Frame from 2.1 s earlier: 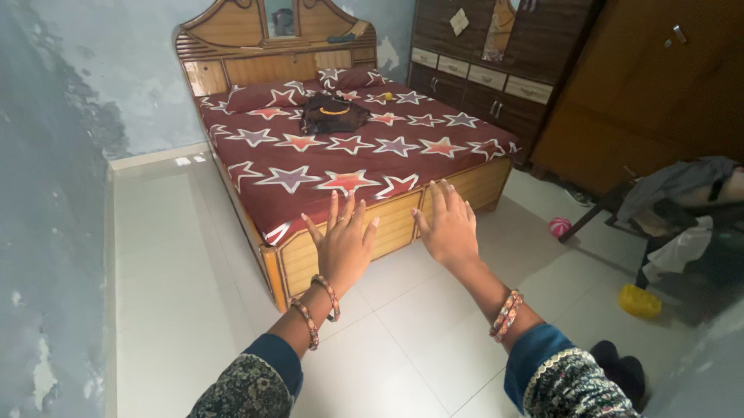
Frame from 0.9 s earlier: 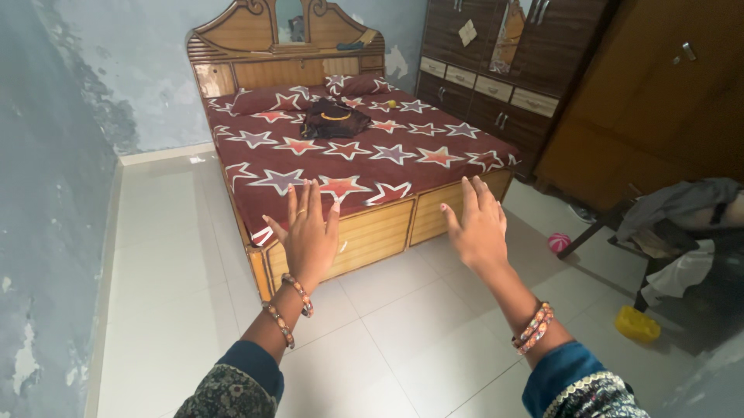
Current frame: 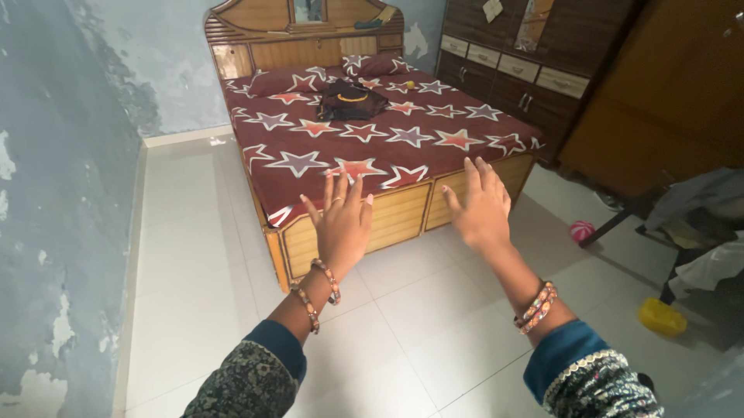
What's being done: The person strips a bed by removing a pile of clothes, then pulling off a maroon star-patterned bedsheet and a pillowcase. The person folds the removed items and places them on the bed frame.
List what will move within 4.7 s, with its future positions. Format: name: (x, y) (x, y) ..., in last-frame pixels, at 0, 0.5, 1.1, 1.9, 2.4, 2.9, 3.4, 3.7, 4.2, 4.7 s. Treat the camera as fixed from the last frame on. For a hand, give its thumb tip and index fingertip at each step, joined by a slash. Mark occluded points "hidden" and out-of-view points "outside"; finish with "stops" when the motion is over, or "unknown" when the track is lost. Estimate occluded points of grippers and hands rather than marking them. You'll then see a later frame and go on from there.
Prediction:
left hand: (369, 199)/(358, 178) (389, 191)/(380, 169) (373, 180)/(359, 157) (221, 185)/(193, 163) (112, 173)/(70, 155) (82, 140)/(46, 124) (116, 77)/(87, 59) (132, 67)/(109, 52) (125, 48)/(108, 32) (138, 37)/(128, 25)
right hand: (445, 188)/(470, 156) (440, 190)/(462, 158) (426, 186)/(446, 155) (286, 199)/(289, 158) (162, 183)/(142, 135) (122, 153)/(109, 108) (146, 91)/(140, 56) (168, 81)/(165, 52) (161, 59)/(162, 37) (172, 54)/(174, 35)

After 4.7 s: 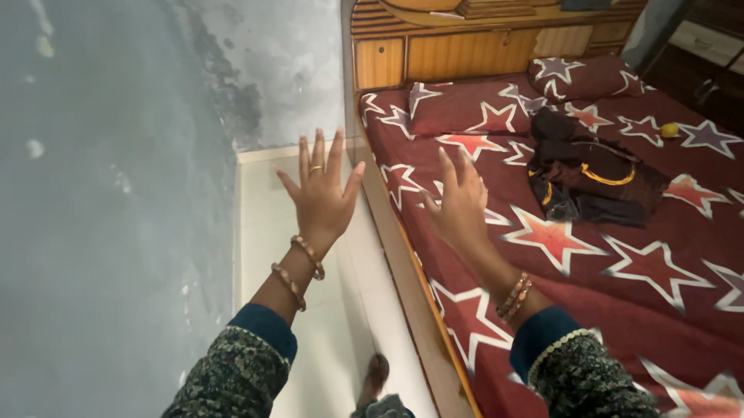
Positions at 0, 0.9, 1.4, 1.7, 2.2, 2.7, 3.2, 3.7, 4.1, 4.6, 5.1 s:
pile of dark clothes: (591, 174) (591, 174) (591, 174) (591, 174) (591, 174) (580, 168) (584, 172) (585, 175) (530, 156) (483, 34) outside
left hand: (362, 169)/(339, 131) (383, 32)/(376, 11) (420, 11)/outside (462, 36)/(467, 21) (531, 87)/(537, 76) (540, 122)/(536, 120) (585, 124)/(577, 128) (571, 164)/(576, 158) (511, 147)/(517, 146) (471, 32)/(477, 25) outside
right hand: (423, 196)/(443, 151) (403, 58)/(418, 27) (434, 38)/(454, 16) (476, 63)/(500, 44) (542, 135)/(573, 136) (591, 162)/(606, 193) (577, 181)/(599, 196) (571, 192)/(589, 201) (511, 173)/(524, 181) (477, 60)/(489, 60) outside

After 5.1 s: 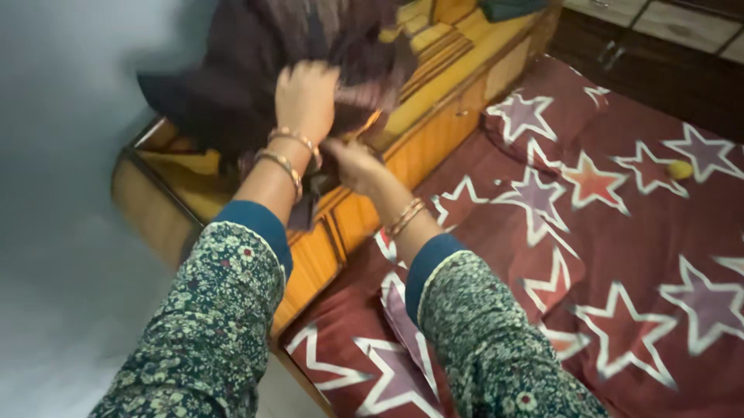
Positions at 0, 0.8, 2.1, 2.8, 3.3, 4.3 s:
pile of dark clothes: (291, 70) (275, 148) stops
maroon star-patterned pillow: (488, 255) (488, 255) (701, 360) outside outside (678, 380)
left hand: (331, 85)/(337, 71) (418, 220)/(411, 186) outside outside (665, 414)/(697, 403) outside
right hand: (321, 138)/(313, 139) (466, 281)/(489, 257) outside/(635, 397) outside (716, 393)/(710, 389) outside

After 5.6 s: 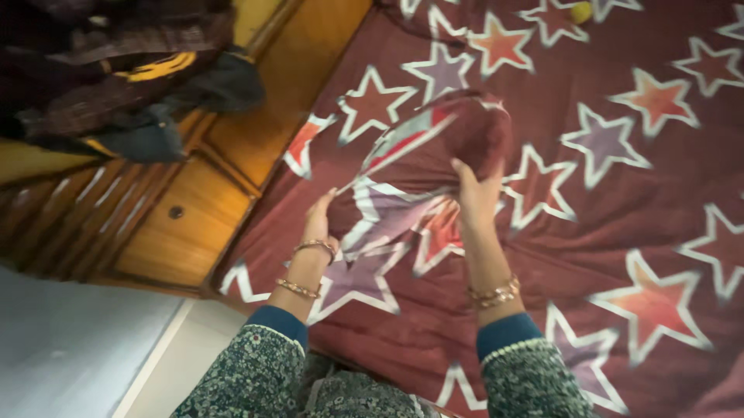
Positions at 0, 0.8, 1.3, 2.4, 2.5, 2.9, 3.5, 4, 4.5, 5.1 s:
maroon star-patterned pillow: (418, 174) (322, 146) (320, 105) outside outside outside outside outside outside outside
left hand: (333, 193)/(341, 194) (248, 239)/(259, 243) (302, 173)/(319, 168) outside outside outside outside outside outside (270, 116)/(267, 82)
right hand: (457, 161)/(488, 140) (265, 188)/(277, 157) (300, 85)/(314, 41) outside outside (200, 3)/outside outside outside (258, 12)/outside (320, 160)/(336, 133)

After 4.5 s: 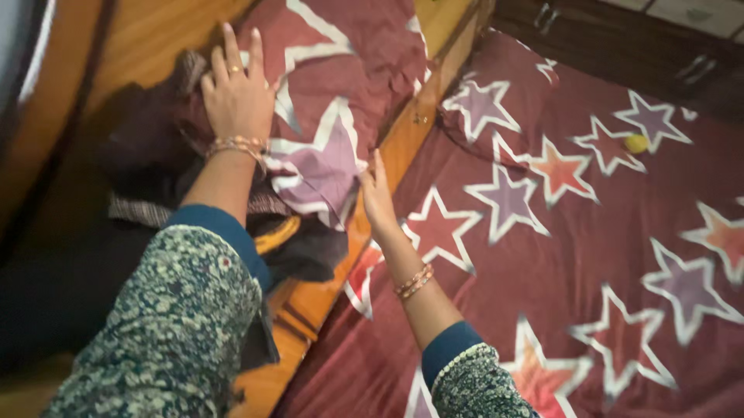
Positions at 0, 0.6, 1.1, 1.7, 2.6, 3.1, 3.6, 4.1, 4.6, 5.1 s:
maroon star-patterned pillow: (325, 99) (302, 122) stops
maroon star-patterned bedsheet: (581, 261) (581, 261) (581, 261) (581, 261) (526, 416) (521, 414) outside outside outside outside
left hand: (284, 79)/(253, 30) (380, 310)/(384, 274) (406, 417)/(403, 378) outside outside outside outside outside outside outside
right hand: (360, 171)/(377, 153) (401, 320)/(419, 287) (455, 414)/(475, 373) outside outside outside outside outside outside outside

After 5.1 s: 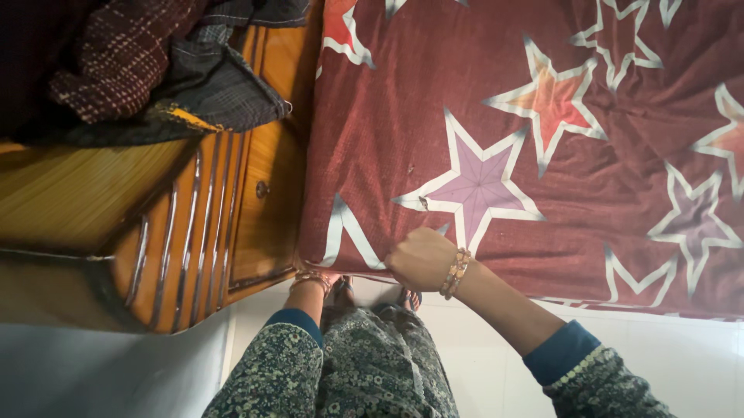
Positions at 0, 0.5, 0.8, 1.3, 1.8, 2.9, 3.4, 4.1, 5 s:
maroon star-patterned bedsheet: (552, 122) (554, 121) (561, 117) (653, 113) (680, 98) outside outside (735, 28) outside
left hand: (305, 232)/(324, 226) (298, 244)/(317, 255) (393, 236)/(395, 252) (504, 232)/(493, 229) (553, 207)/(536, 188) outside (714, 161)/(687, 145) (662, 99)/(641, 100) outside
right hand: (400, 270)/(408, 268) (394, 277)/(399, 271) (396, 277)/(404, 274) (547, 267)/(536, 264) (626, 302)/(648, 283) outside outside (730, 243)/outside outside

